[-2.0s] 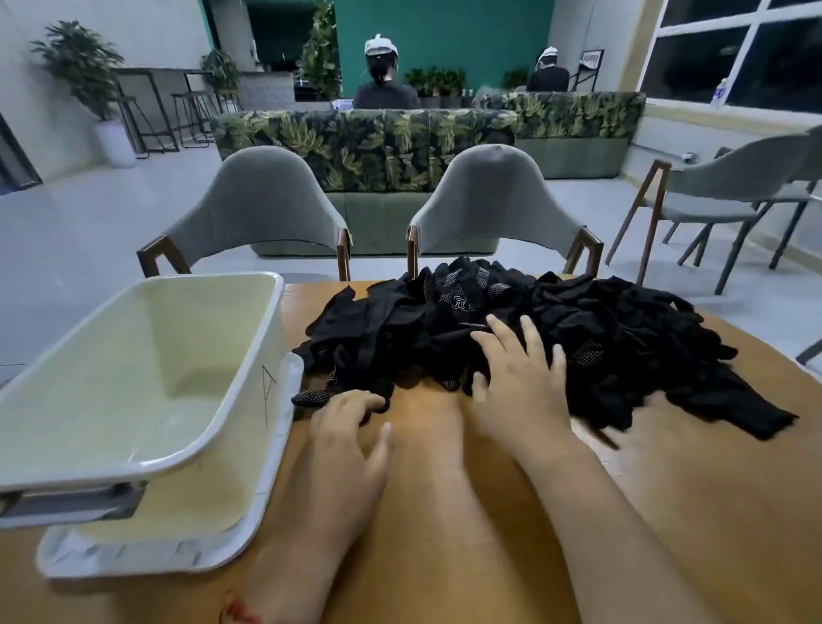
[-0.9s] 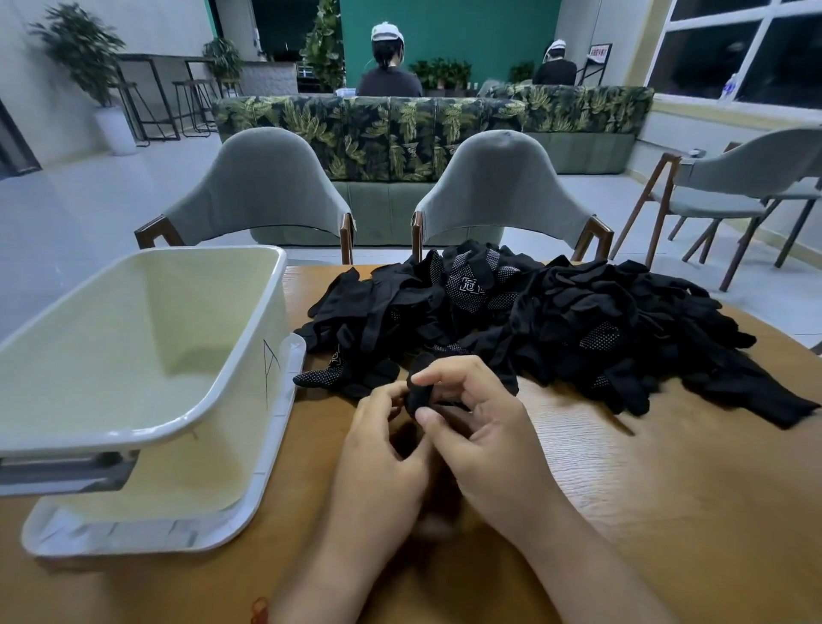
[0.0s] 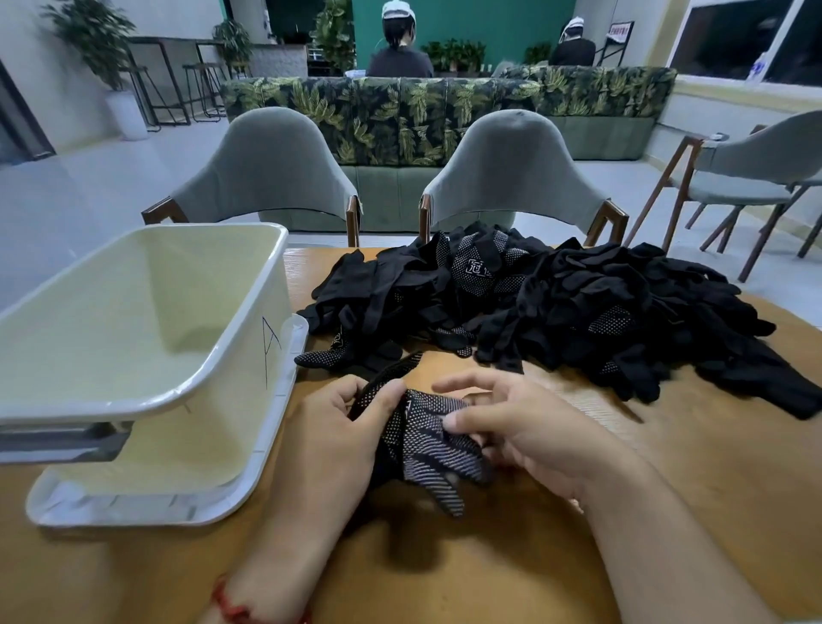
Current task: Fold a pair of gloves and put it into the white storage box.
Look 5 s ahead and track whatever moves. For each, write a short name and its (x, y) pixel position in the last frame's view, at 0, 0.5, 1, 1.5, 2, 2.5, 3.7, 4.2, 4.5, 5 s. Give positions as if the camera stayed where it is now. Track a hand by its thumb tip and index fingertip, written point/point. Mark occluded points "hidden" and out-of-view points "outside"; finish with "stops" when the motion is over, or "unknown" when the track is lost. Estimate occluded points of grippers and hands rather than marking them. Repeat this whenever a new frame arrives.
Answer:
black dotted glove: (417, 437) (430, 444) (445, 437) (440, 459) stops
black dotted glove: (475, 262) (475, 262) (475, 262) (475, 262) (461, 263) (431, 291) (435, 423) (442, 427) (441, 430) (437, 442)
left hand: (398, 375)/(388, 410) (387, 438)/(408, 418) (447, 452)/(449, 428) (462, 454)/(453, 388) (479, 477)/(475, 400) (469, 484)/(469, 410) (425, 491)/(407, 450) (432, 492)/(423, 431) (434, 491)/(424, 431) (391, 467)/(406, 424)
right hand: (439, 426)/(430, 387) (479, 365)/(471, 343) (479, 374)/(461, 361) (464, 325)/(458, 328) (467, 267)/(466, 252) (446, 228)/(437, 210) (448, 490)/(420, 450) (443, 471)/(435, 439) (445, 470)/(439, 437) (434, 483)/(432, 473)

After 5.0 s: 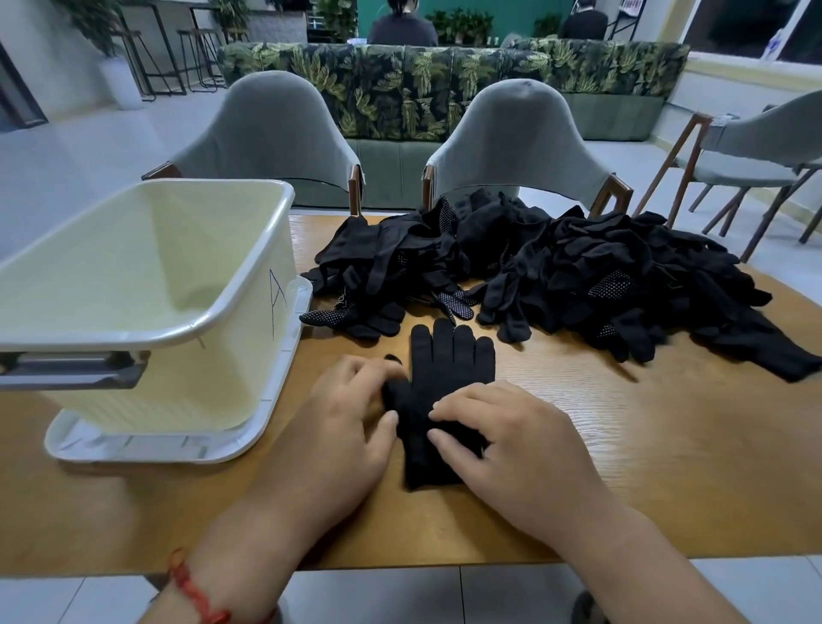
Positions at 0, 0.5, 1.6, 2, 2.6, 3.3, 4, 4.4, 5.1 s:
black dotted glove: (439, 392) (427, 405) (449, 393) (447, 408) (447, 408) (447, 408) (446, 400) (445, 390) (444, 406)
left hand: (394, 415)/(409, 374) (448, 442)/(421, 364) (454, 457)/(450, 450) (418, 383)/(416, 372) (427, 394)/(424, 338) (392, 377)/(405, 330) (395, 452)/(444, 420) (434, 410)/(439, 396) (426, 401)/(412, 352)
right hand: (436, 428)/(434, 421) (439, 400)/(417, 358) (500, 440)/(460, 440) (488, 417)/(460, 414) (474, 395)/(471, 350) (448, 396)/(444, 343) (459, 480)/(461, 463) (454, 437)/(451, 387) (462, 391)/(462, 366)

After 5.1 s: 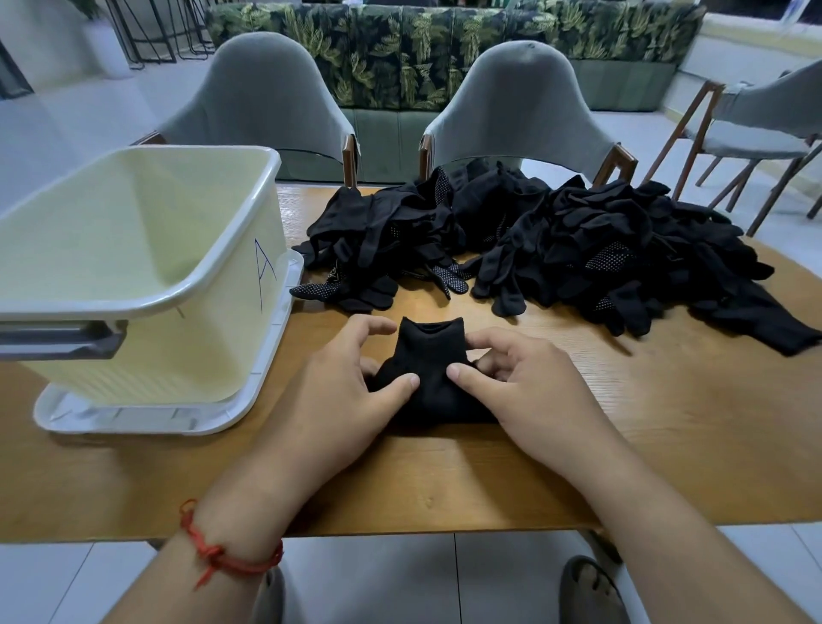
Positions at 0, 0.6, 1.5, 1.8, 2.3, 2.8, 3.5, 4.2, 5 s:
black dotted glove: (432, 383) (424, 388) (440, 378) (442, 376) (431, 375) (423, 370) (429, 363) (431, 355) (419, 339)
black dotted glove: (432, 378) (424, 382) (440, 378) (442, 376) (431, 375) (423, 370) (429, 363) (431, 355) (419, 339)
left hand: (415, 374)/(402, 324) (373, 375)/(409, 359) (425, 339)/(420, 324) (395, 324)/(422, 347) (411, 359)/(421, 336) (420, 373)/(425, 339) (405, 350)/(425, 329) (377, 383)/(413, 359) (359, 283)/(377, 312)
right hand: (452, 364)/(453, 339) (462, 374)/(433, 375) (467, 358)/(447, 337) (465, 354)/(448, 335) (462, 367)/(443, 348) (453, 401)/(443, 356) (463, 371)/(442, 338) (473, 356)/(464, 342) (500, 348)/(446, 335)

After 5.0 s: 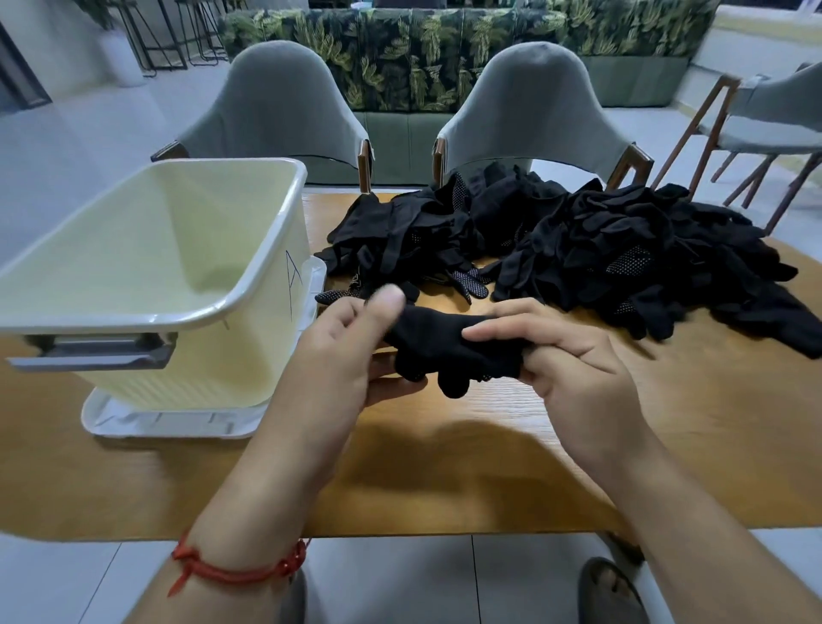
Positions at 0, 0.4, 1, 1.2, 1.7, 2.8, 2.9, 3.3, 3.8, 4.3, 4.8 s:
black dotted glove: (450, 347) (380, 280) (140, 216) (183, 233) (214, 261) stops
black dotted glove: (450, 347) (380, 280) (140, 216) (183, 233) (214, 261) stops
black glove: hidden hidden hidden hidden hidden hidden hidden (523, 265) (523, 265) (515, 288) (510, 401)
left hand: (392, 294)/(406, 320) (335, 271)/(333, 256) (12, 249)/(15, 179) (19, 284)/(21, 209) (31, 310)/(25, 231) (157, 259)/(197, 212) (209, 274)/(260, 225) (350, 330)/(401, 302) (408, 343)/(433, 329) (424, 349)/(446, 326) (463, 370)/(478, 352)
right hand: (527, 356)/(476, 344) (407, 301)/(446, 253) (153, 205)/(140, 199) (195, 222)/(192, 216) (225, 243)/(220, 232) (350, 158)/(308, 178) (422, 189)/(377, 201) (466, 319)/(453, 301) (511, 281)/(529, 238) (576, 276)/(568, 277) (497, 311)/(497, 303)

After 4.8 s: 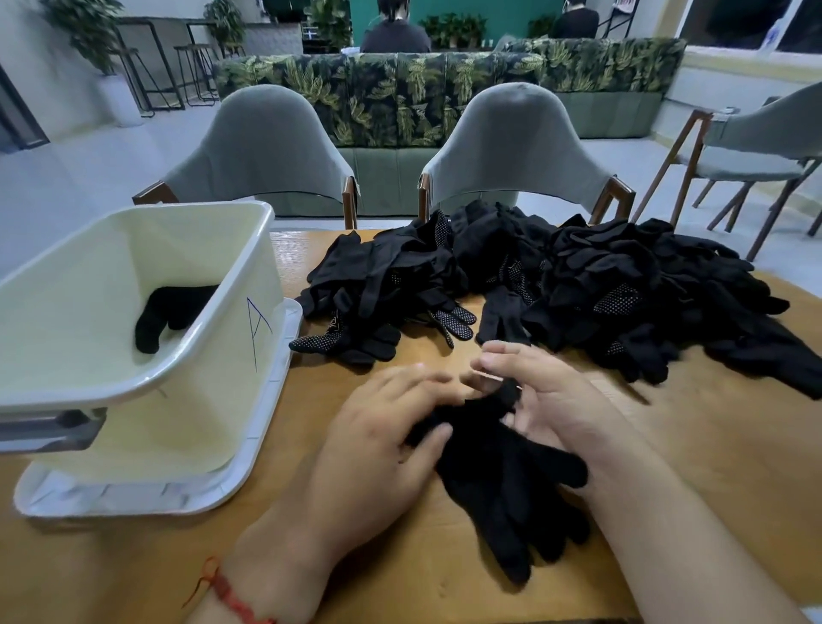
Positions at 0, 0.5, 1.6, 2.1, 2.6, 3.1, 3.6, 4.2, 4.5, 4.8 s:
black glove: (495, 463) (434, 409) (423, 455) stops
black glove: (506, 315) (506, 315) (489, 388) (401, 398) (396, 391) (419, 394) (416, 421) (420, 419) (427, 411) (427, 409)
left hand: (444, 427)/(459, 406) (406, 417)/(388, 430) (455, 426)/(429, 330) (406, 379)/(425, 375) (387, 390)/(406, 357) (384, 415)/(399, 365) (370, 439)/(398, 396) (407, 449)/(387, 381) (409, 469)/(386, 377) (414, 474)/(390, 373)
right hand: (479, 360)/(479, 350) (533, 345)/(526, 310) (533, 316)/(525, 324) (485, 335)/(464, 315) (425, 366)/(408, 388) (435, 353)/(408, 338) (437, 343)/(452, 309) (440, 488)/(418, 457) (439, 466)/(434, 464) (441, 457)/(441, 460)

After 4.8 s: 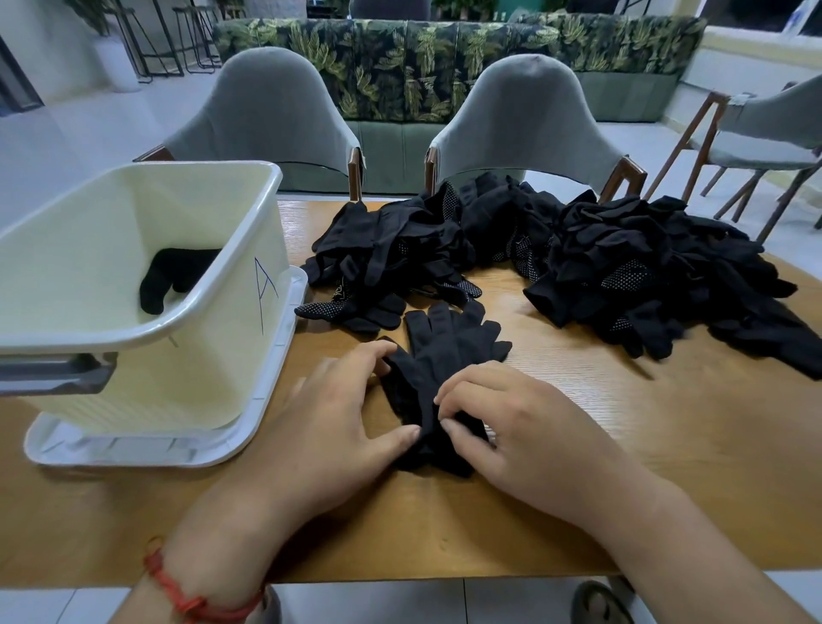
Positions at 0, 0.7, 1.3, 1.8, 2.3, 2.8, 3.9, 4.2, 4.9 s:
black glove: (434, 396) (434, 396) (434, 396) (434, 396) (434, 396) (434, 396) (442, 414) (440, 406) (447, 406)
black glove: (434, 373) (434, 384) (436, 385) (432, 384) (435, 388) (436, 406) (441, 401) stops
left hand: (419, 435)/(397, 338) (427, 427)/(417, 369) (424, 429)/(407, 347) (422, 425)/(407, 363) (424, 400)/(421, 364) (440, 440)/(421, 358) (392, 434)/(437, 414) (417, 456)/(447, 405) (431, 412)/(435, 388)
right hand: (446, 420)/(445, 423) (432, 397)/(412, 353) (450, 399)/(436, 372) (444, 435)/(452, 436) (436, 402)/(424, 370) (424, 387)/(419, 332) (461, 484)/(461, 465) (466, 454)/(474, 441) (462, 416)/(445, 384)

